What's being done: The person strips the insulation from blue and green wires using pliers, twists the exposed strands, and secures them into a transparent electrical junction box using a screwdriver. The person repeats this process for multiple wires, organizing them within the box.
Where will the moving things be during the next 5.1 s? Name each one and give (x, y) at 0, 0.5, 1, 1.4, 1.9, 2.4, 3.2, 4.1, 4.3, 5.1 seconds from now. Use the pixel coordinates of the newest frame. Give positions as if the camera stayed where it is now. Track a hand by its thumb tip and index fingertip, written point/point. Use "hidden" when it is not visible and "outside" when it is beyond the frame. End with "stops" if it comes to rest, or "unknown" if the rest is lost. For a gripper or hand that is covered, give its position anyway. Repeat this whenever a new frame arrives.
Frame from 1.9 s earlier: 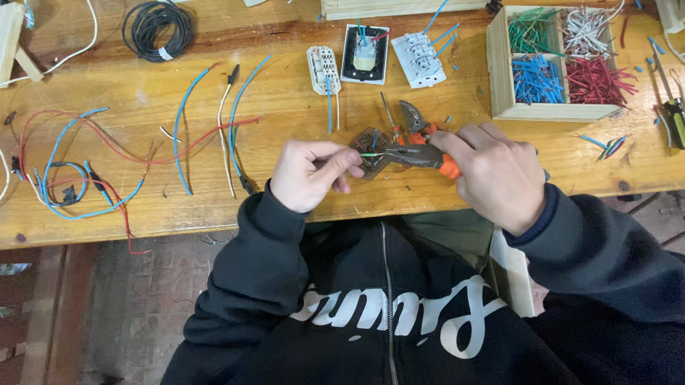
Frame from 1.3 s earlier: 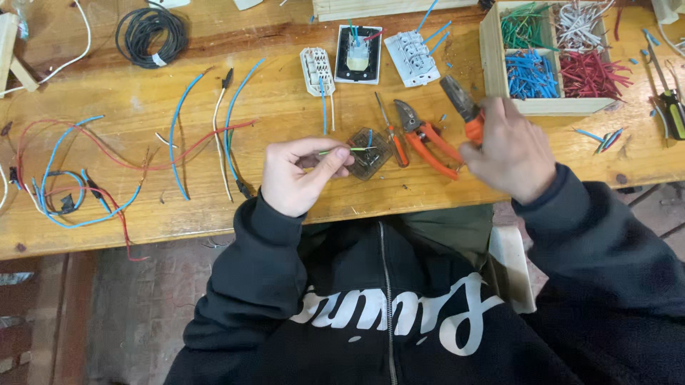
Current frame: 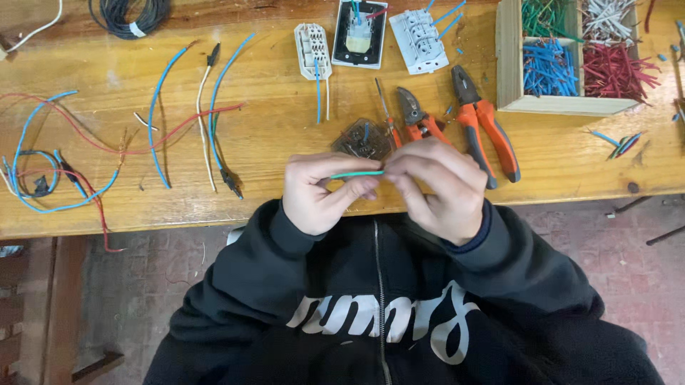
short green wire: (358, 174) (354, 162) (354, 164) (361, 169) (366, 175) (367, 170) (362, 165) (361, 164) (377, 168) (392, 127)
left hand: (378, 181)/(380, 168) (369, 176)/(378, 178) (365, 179)/(376, 183) (370, 186)/(371, 200) (369, 196)/(366, 212) (364, 189)/(368, 203) (361, 182)/(366, 192) (369, 180)/(371, 190) (363, 173)/(366, 180) (370, 168)/(348, 119)
right hand: (386, 168)/(382, 173) (380, 181)/(378, 188) (380, 191)/(375, 197) (375, 202)/(377, 210) (370, 210)/(372, 217) (374, 204)/(372, 211) (377, 193)/(373, 200) (374, 169)/(369, 169) (379, 166)/(372, 163) (391, 136)/(394, 123)

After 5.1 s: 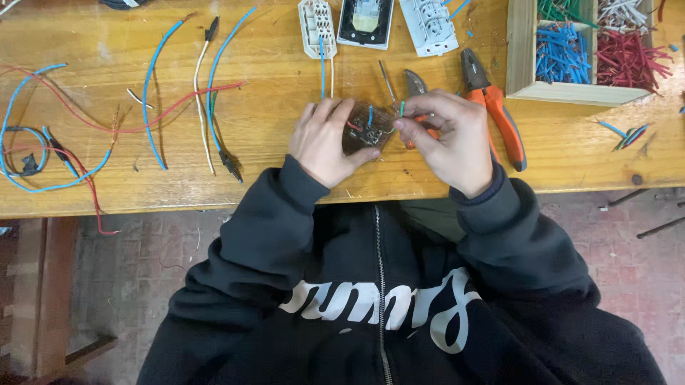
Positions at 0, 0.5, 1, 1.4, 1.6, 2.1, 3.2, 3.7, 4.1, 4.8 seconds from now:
short green wire: (401, 112) (415, 120) (403, 142) (399, 141) (399, 141) (398, 137) (397, 146) (409, 133) (409, 132) (332, 101)
transparent socket box with red and blue leads: (366, 129) (370, 130) (375, 135) (372, 135) (371, 137) (370, 132) (367, 147) (372, 147) (373, 140) (349, 106)
left hand: (375, 155)/(353, 103) (382, 167)/(378, 103) (380, 169)/(379, 100) (379, 170)/(379, 102) (379, 173)/(379, 104) (375, 161)/(366, 102) (376, 164)/(377, 116) (381, 169)/(381, 119) (388, 168)/(381, 117) (363, 132)/(328, 74)
right hand: (399, 121)/(403, 108) (423, 111)/(427, 97) (406, 142)/(423, 141) (401, 141)/(417, 141) (400, 141)/(418, 142) (404, 138)/(414, 149) (397, 149)/(396, 150) (392, 138)/(404, 120) (392, 136)/(401, 127) (416, 122)/(422, 110)

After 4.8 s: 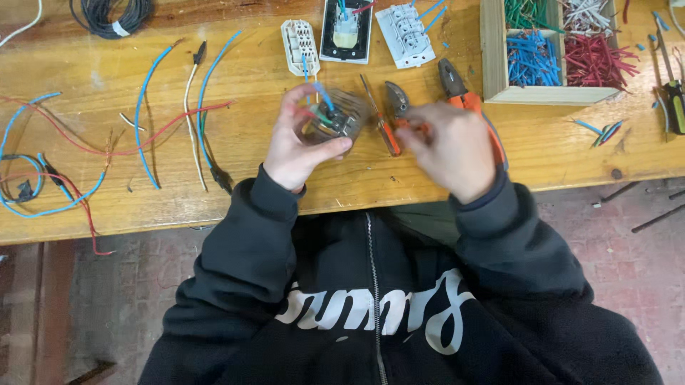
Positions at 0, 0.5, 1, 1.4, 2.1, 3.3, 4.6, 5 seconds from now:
short green wire: (320, 114) (313, 129) (315, 130) (315, 130) (307, 122) (320, 130) (319, 138) (320, 141)
transparent socket box with red and blue leads: (336, 119) (326, 119) (326, 120) (325, 119) (311, 111) (315, 119) (316, 124) (319, 129)
orange-handled screwdriver: (380, 115) (405, 119) (394, 158) (389, 157) (376, 147) (380, 163) stops
left hand: (351, 142)/(314, 89) (349, 145)/(326, 105) (349, 145)/(328, 111) (349, 143)/(328, 109) (338, 133)/(318, 101) (346, 145)/(327, 112) (345, 152)/(326, 115) (346, 152)/(328, 120)
right hand: (402, 131)/(406, 118) (433, 134)/(421, 117) (430, 171)/(408, 158) (425, 169)/(401, 158) (397, 149)/(388, 142) (369, 175)/(380, 147) (371, 167)/(382, 160) (374, 177)/(390, 151)

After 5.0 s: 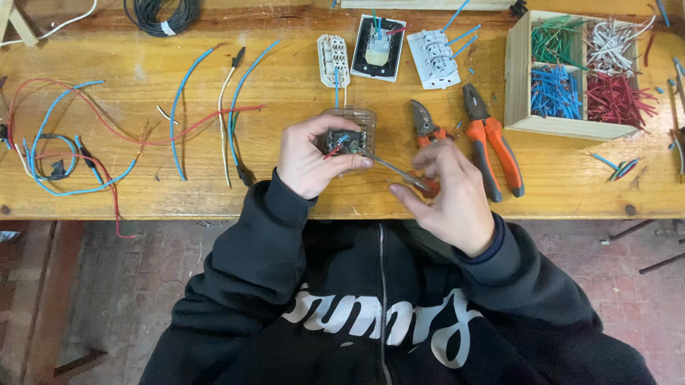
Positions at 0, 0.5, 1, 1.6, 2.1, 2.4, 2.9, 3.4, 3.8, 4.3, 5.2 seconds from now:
short green wire: (347, 148) (345, 148) (346, 145) (347, 150) (352, 152) (355, 161) (356, 178) (354, 169) (356, 172) (352, 158) (354, 148)
transparent socket box with red and blue leads: (348, 136) (345, 137) (343, 134) (347, 139) (350, 141) (354, 146) (357, 151) (349, 149) (345, 150) (341, 145) (344, 139)
orange-handled screwdriver: (407, 175) (402, 174) (403, 173) (409, 175) (408, 179) (410, 186) (407, 186) (414, 190) (406, 187) (404, 179) (405, 172)
left hand: (371, 160)/(356, 129) (370, 163)/(355, 128) (369, 155)/(353, 126) (369, 166)/(356, 134) (373, 166)/(360, 133) (375, 176)/(361, 142) (380, 184)/(366, 148) (370, 177)/(356, 143) (375, 181)/(358, 145) (364, 171)/(349, 139) (372, 163)/(355, 135)
right hand: (396, 187)/(414, 162) (402, 177)/(398, 166) (400, 178)/(404, 171) (405, 178)/(408, 173) (402, 183)/(395, 174) (408, 188)/(395, 173) (402, 197)/(395, 192) (400, 195)/(400, 182) (398, 185)/(395, 182) (396, 184)/(390, 176) (395, 180)/(393, 173)

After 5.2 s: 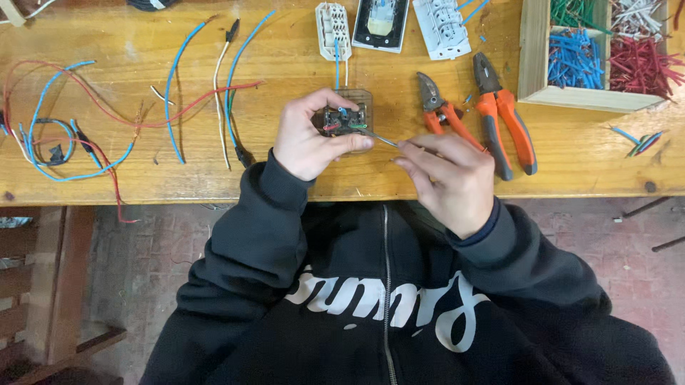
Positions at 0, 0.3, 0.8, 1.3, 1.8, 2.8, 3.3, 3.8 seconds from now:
short green wire: (355, 125) (360, 138) (358, 133) (358, 137) (362, 139) (377, 111) (420, 95) hidden
transparent socket box with red and blue leads: (345, 115) (350, 123) (344, 121) (342, 120) (348, 123) (368, 134) (395, 130) (402, 134)
orange-handled screwdriver: (409, 150) (409, 162) (404, 161) (403, 165) (409, 176) hidden hidden hidden
left hand: (374, 141)/(356, 110) (376, 151)/(360, 118) (370, 146)/(354, 113) (366, 147)/(351, 114) (371, 150)/(356, 116) (381, 141)/(376, 117) (370, 138)/(371, 99) (381, 146)/(386, 116)
right hand: (398, 158)/(396, 150) (410, 158)/(398, 160) (395, 165)/(387, 162) (393, 167)/(396, 153) (407, 158)/(387, 158) (388, 154)/(382, 126) (399, 145)/(401, 121) (423, 128)/(410, 123)

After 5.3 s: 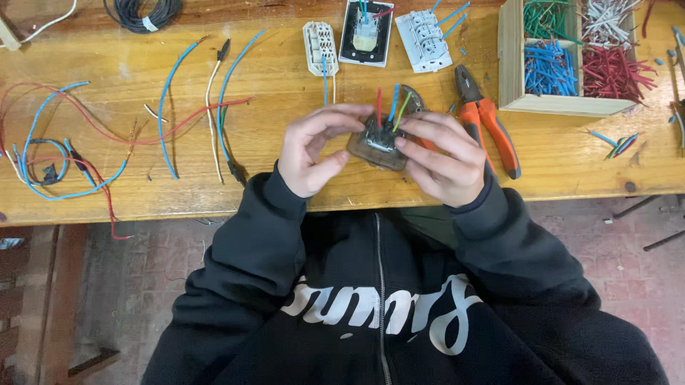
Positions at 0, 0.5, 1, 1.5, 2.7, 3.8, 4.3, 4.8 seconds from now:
short green wire: (401, 111) (382, 110) (366, 92) (387, 90) (366, 83) (389, 120) (382, 112) (388, 122)
transparent socket box with red and blue leads: (380, 143) (375, 119) (376, 128) (378, 114) (375, 121) (386, 148) (383, 142) (382, 142)
left hand: (357, 154)/(366, 130) (378, 152)/(356, 98) (358, 144)/(357, 106) (347, 118)/(346, 102) (359, 133)/(356, 96) (394, 161)/(386, 118) (388, 155)/(381, 118) (390, 155)/(383, 115)
right hand: (404, 149)/(394, 143) (390, 145)/(388, 135) (405, 143)/(402, 113) (389, 152)/(403, 121) (385, 145)/(395, 132) (414, 125)/(412, 130) (415, 138)/(420, 117) (398, 156)/(399, 125)

